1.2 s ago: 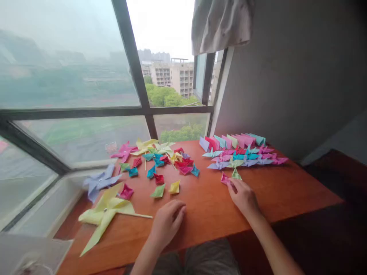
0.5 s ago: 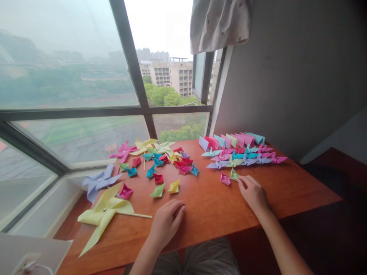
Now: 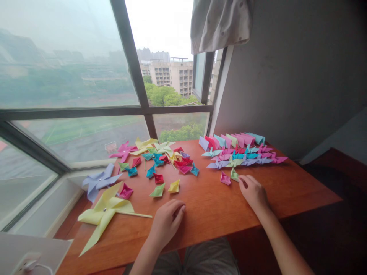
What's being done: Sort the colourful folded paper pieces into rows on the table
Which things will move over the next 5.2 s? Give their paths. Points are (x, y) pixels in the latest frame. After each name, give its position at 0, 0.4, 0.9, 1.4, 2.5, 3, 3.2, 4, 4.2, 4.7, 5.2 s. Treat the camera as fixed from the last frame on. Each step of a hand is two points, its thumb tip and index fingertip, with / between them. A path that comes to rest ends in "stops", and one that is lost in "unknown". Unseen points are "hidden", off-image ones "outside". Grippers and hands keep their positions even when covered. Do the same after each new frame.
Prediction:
yellow paper boat: (174, 187) (174, 187) (174, 187) (174, 187) (175, 187) (191, 202) (193, 207) (250, 174) (248, 173) stops
left hand: (183, 208)/(186, 209) (183, 207)/(186, 209) (183, 208)/(187, 209) (183, 208)/(187, 209) (171, 197)/(173, 190) (180, 209)/(186, 205) (182, 211)/(189, 209) (179, 207)/(186, 203) stops
right hand: (240, 180)/(238, 179) (240, 180)/(238, 178) (240, 180)/(238, 178) (238, 182)/(235, 179) (208, 198)/(203, 197) (204, 206)/(199, 199) (203, 209)/(197, 205) (258, 181)/(256, 178) (255, 178)/(253, 176) stops

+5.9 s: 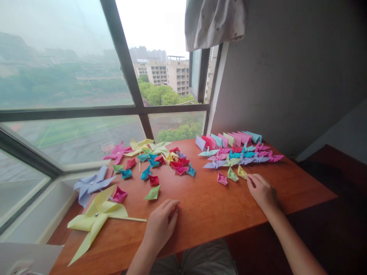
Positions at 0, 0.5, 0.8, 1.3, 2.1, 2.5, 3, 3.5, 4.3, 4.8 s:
light green paper boat: (153, 194) (153, 194) (153, 194) (153, 194) (164, 198) (187, 207) (191, 204) (253, 173) stops
left hand: (176, 209)/(182, 206) (175, 209)/(181, 206) (175, 210)/(181, 206) (145, 201)/(147, 196) (156, 204)/(159, 201) (177, 212)/(183, 207) (175, 209)/(180, 204) stops
right hand: (249, 178)/(246, 175) (249, 179)/(247, 175) (251, 180)/(249, 176) (221, 197)/(217, 193) (214, 200)/(209, 197) (199, 209)/(193, 203) (203, 209)/(199, 211) (263, 181)/(261, 179) (261, 177)/(259, 175) (260, 177)/(258, 175)

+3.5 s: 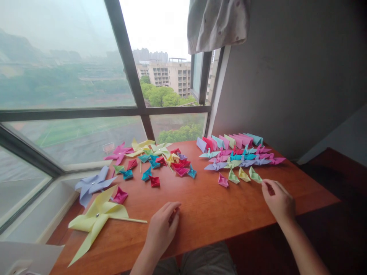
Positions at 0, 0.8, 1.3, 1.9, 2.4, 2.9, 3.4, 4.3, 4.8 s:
blue paper boat: (192, 173) (192, 173) (192, 173) (192, 173) (192, 173) (191, 173) (194, 185) (188, 212) (189, 212)
left hand: (177, 212)/(182, 207) (178, 211)/(182, 207) (177, 211)/(182, 207) (177, 211)/(182, 207) (177, 212)/(182, 207) (176, 212)/(182, 208) (176, 212)/(182, 209) (180, 213)/(183, 215) (179, 212)/(182, 215)
right hand: (264, 184)/(262, 182) (262, 180)/(260, 178) (261, 180)/(259, 177) (263, 180)/(262, 176) (219, 191)/(216, 188) (195, 179)/(194, 174) (203, 185)/(201, 187) (198, 211)/(196, 215) (203, 209)/(201, 209)

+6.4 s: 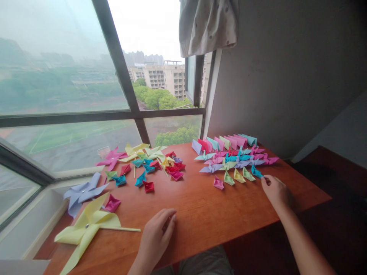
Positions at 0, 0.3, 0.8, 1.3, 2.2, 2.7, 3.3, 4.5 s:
red paper boat: (149, 187) (149, 187) (149, 187) (149, 187) (149, 187) (149, 187) (149, 188) (179, 220)
left hand: (174, 218)/(177, 215) (174, 218)/(177, 214) (174, 218)/(177, 214) (174, 218)/(177, 214) (172, 215)/(176, 213) (143, 191)/(146, 184) (142, 187)/(146, 181) (168, 215)/(173, 214)
right hand: (263, 179)/(263, 179) (264, 178)/(263, 176) (265, 178)/(263, 175) (264, 179)/(263, 176) (233, 190)/(230, 187) (198, 203)/(194, 203) (200, 201)/(196, 202) (188, 230)/(186, 223)

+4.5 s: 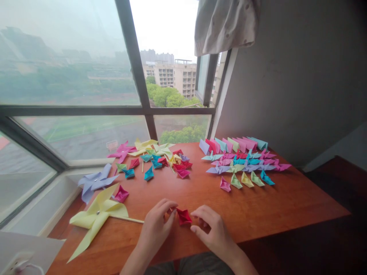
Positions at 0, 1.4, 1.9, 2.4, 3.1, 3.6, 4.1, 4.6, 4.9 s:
red paper boat: (184, 217) (275, 176) stops
magenta paper boat: (183, 174) (183, 174) (183, 174) (183, 174) (183, 174) (183, 174) (183, 174) (182, 177) (185, 191)
left hand: (174, 211)/(179, 210) (178, 213)/(180, 212) (178, 213)/(180, 212) (177, 213)/(180, 212) (177, 213)/(180, 213) (176, 212)/(180, 212) (175, 207)/(179, 205) (176, 208)/(180, 206) (170, 202)/(173, 197)
right hand: (193, 227)/(191, 220) (283, 183)/(281, 180) (283, 183)/(280, 179) (282, 183)/(280, 180) (288, 182)/(287, 178) (213, 197)/(208, 193) (195, 183)/(191, 179) (190, 180)/(186, 181) (193, 193)/(190, 194)

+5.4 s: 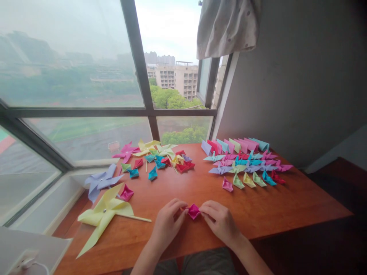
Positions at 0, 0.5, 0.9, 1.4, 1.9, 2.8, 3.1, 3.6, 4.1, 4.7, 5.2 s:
magenta paper boat: (194, 212) (195, 209) (248, 182) (291, 177) (288, 176) stops
red paper boat: (181, 168) (181, 168) (181, 168) (181, 168) (181, 168) (181, 168) (181, 168) (181, 168) (181, 168) (180, 168) (189, 185)
right hand: (204, 212)/(198, 213) (206, 210)/(201, 212) (258, 193)/(254, 189) (300, 184)/(299, 183) (296, 183)/(294, 181) (296, 183)/(295, 179) (298, 182)/(299, 177) (215, 186)/(210, 183) (189, 170)/(187, 164) (187, 172)/(184, 172) (200, 189)/(196, 190)

